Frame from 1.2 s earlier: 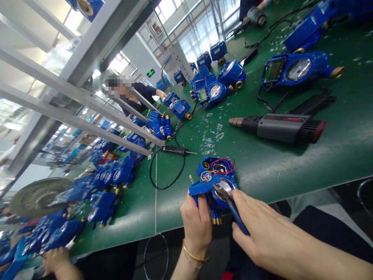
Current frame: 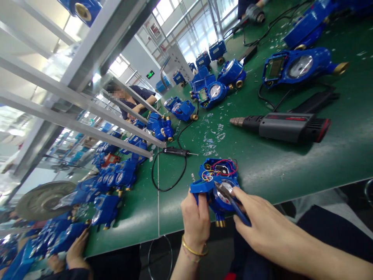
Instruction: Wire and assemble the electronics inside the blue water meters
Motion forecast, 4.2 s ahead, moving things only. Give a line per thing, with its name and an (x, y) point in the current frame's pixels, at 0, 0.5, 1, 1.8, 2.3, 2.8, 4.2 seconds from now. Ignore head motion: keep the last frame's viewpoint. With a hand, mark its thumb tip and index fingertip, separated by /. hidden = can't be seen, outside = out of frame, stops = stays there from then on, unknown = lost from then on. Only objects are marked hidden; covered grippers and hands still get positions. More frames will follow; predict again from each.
blue-handled cutting pliers: (232, 202) (238, 202) (233, 203) (237, 193) (249, 179) (238, 168) (245, 160)
left hand: (200, 191)/(206, 199) (200, 191)/(206, 200) (200, 193)/(206, 205) (200, 188)/(205, 200) (200, 182)/(204, 198) (192, 166)/(193, 190) (213, 154)/(205, 148)
right hand: (238, 214)/(224, 196) (247, 219)/(233, 196) (240, 218)/(227, 196) (237, 204)/(225, 196) (250, 190)/(242, 182) (221, 179)/(229, 178) (257, 159)/(239, 153)

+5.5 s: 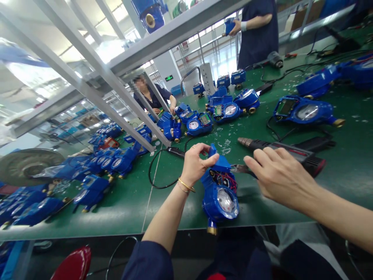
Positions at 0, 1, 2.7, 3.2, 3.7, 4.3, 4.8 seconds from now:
blue-handled cutting pliers: (247, 170) (244, 175) (241, 174) (244, 168) (247, 158) (240, 173) (241, 165)
right hand: (257, 169)/(249, 166) (255, 180)/(247, 177) (252, 173)/(247, 177) (251, 170)/(247, 168) (250, 165)/(247, 167) (247, 172)/(245, 174) (244, 159)/(245, 159)

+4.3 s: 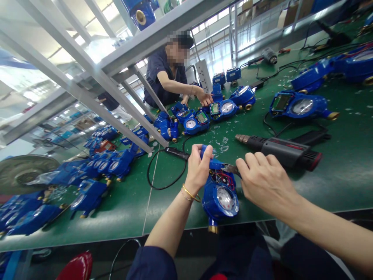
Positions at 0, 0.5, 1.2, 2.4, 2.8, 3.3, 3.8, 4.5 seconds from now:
blue-handled cutting pliers: (239, 171) (239, 163) (239, 162) (248, 166) (243, 167) (243, 171) (244, 167) (247, 168)
left hand: (209, 146)/(207, 149) (227, 144)/(223, 149) (233, 144)/(230, 151) (220, 139)/(216, 150) (212, 142)/(210, 147) (213, 143)/(209, 147) (213, 142)/(211, 146) (209, 140)/(209, 147)
right hand: (245, 169)/(244, 172) (242, 156)/(243, 157) (241, 151)/(242, 155) (260, 164)/(253, 168) (249, 170)/(244, 171) (245, 173)/(241, 176) (249, 166)/(246, 169) (246, 166)/(241, 162)

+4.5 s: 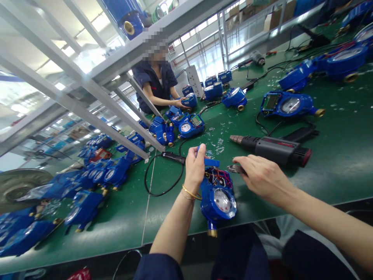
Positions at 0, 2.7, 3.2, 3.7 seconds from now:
blue-handled cutting pliers: (242, 170) (252, 186) (249, 186) (259, 173)
left hand: (203, 144)/(204, 150) (225, 175)/(219, 157) unknown
right hand: (241, 167)/(235, 163) (260, 185)/(242, 176) (258, 183)/(241, 176) (257, 176)/(259, 167)

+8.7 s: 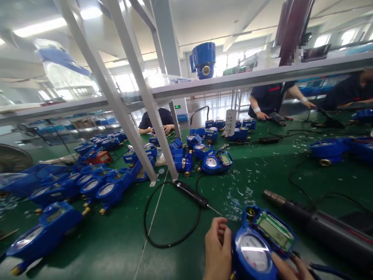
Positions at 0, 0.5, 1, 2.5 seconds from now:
blue water meter with exposed green LCD board: hidden hidden (253, 242) (268, 233)
left hand: (228, 227)/(228, 224) (221, 230)/(224, 227) (204, 220)/(207, 217) (266, 230)/(268, 210)

